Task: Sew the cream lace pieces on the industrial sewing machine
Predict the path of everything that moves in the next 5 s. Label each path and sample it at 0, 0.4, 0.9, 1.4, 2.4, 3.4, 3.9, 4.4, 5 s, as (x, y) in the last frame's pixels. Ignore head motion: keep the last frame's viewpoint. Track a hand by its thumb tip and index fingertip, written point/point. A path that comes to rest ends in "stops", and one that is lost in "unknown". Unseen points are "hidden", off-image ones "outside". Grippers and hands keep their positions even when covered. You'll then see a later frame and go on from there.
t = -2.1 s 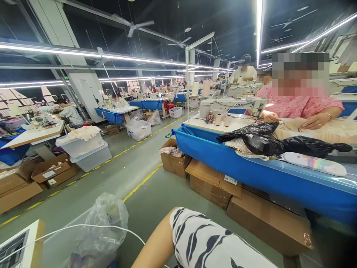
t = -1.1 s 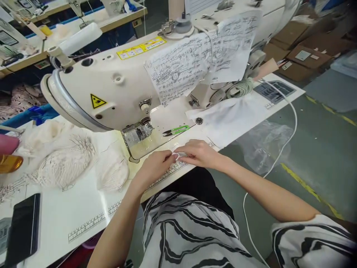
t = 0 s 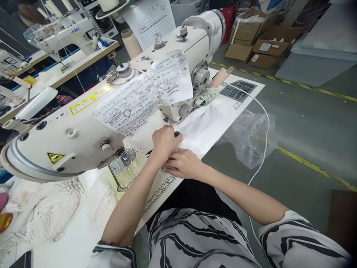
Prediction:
metal bobbin case: (177, 134) (160, 159) (160, 168) (156, 165) (162, 167) (160, 191) (159, 206) (151, 225) (153, 224)
left hand: (180, 133)/(174, 135) (164, 160)/(161, 156) (160, 171)/(161, 166) (157, 169)/(156, 163) (162, 171)/(163, 166) (174, 198)/(169, 174) (156, 214)/(155, 206) (147, 237)/(143, 227) (147, 241)/(146, 232)
right hand: (164, 170)/(164, 165) (165, 170)/(165, 165) (167, 168)/(165, 163) (170, 167)/(171, 169) (172, 165)/(172, 167) (172, 168)/(173, 171) (165, 201)/(167, 203) (145, 238)/(151, 237) (148, 242)/(152, 241)

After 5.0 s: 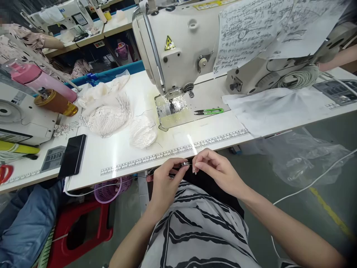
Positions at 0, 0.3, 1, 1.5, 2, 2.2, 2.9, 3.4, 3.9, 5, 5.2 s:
metal bobbin case: (185, 164) (185, 162) (183, 162) (181, 161) (176, 162) (175, 163) (177, 165) (178, 165) (182, 165) (176, 166) (176, 168)
left hand: (187, 166)/(187, 161) (187, 165)/(185, 160) (184, 165)/(181, 160) (182, 165)/(180, 160) (178, 164)/(174, 161) (177, 164)/(173, 160) (178, 165)/(176, 158) (180, 165)/(177, 157) (183, 169)/(177, 156) (177, 167)/(174, 163) (178, 167)/(171, 154)
right hand: (198, 163)/(197, 166) (197, 161)/(197, 164) (192, 162)/(188, 163) (189, 160)/(188, 164) (186, 160)/(185, 166) (185, 160)/(185, 167) (187, 159)/(189, 167) (186, 157)/(185, 162) (181, 167)/(182, 163) (184, 164)/(185, 167) (185, 163)/(187, 168)

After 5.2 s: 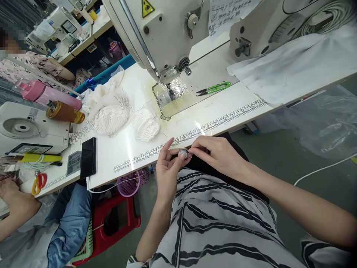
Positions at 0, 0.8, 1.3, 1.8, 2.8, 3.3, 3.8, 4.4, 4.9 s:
metal bobbin case: (183, 155) (191, 153) (193, 154) (192, 155) (204, 168) hidden hidden (180, 155) (179, 157)
white thread bobbin: (182, 156) (190, 154) (191, 155) (192, 156) (203, 169) hidden hidden hidden hidden
left hand: (184, 153)/(176, 141) (193, 152)/(187, 143) (193, 154)/(190, 150) (193, 155)/(188, 153) (206, 172)/(200, 165) (202, 191)/(215, 172) (181, 160)/(184, 149) (179, 157)/(181, 148) (179, 158)/(178, 150)
right hand: (191, 149)/(194, 153) (201, 147)/(208, 154) (202, 151)/(208, 155) stops

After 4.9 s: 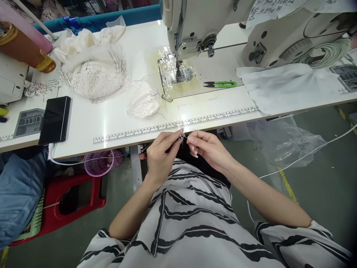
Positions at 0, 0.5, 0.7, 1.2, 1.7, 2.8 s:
metal bobbin case: (182, 137) (184, 139) (186, 140) (188, 141) (191, 142) (203, 174)
left hand: (181, 139)/(185, 129) (186, 143)/(186, 132) (187, 145)/(187, 134) (187, 144)/(193, 136) (189, 145)/(196, 138) (202, 178)/(209, 172)
right hand: (188, 136)/(192, 144) (194, 138)/(195, 143) (196, 136)/(198, 141) (202, 139)/(199, 137) (194, 142)/(192, 141) (203, 160)/(203, 162)

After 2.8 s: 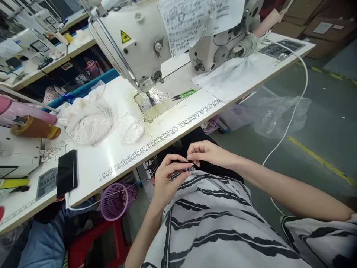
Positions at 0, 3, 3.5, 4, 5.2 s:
right hand: (186, 157)/(190, 159) (187, 102)/(188, 105) (187, 103)/(186, 105) (215, 76)/(211, 77) (258, 60)/(259, 53)

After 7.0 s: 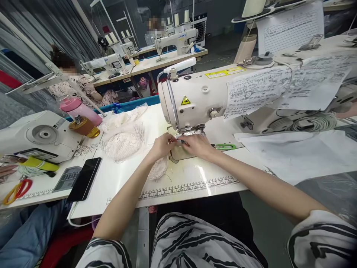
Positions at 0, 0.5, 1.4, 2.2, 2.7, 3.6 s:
left hand: (178, 143)/(176, 144) (179, 142)/(177, 144) (169, 144)/(168, 147) (176, 149)/(175, 148) (176, 150)/(176, 141) (176, 149)/(175, 142)
right hand: (185, 143)/(178, 138) (185, 142)/(181, 142) (191, 133)/(194, 138) (190, 135)/(194, 139) unknown

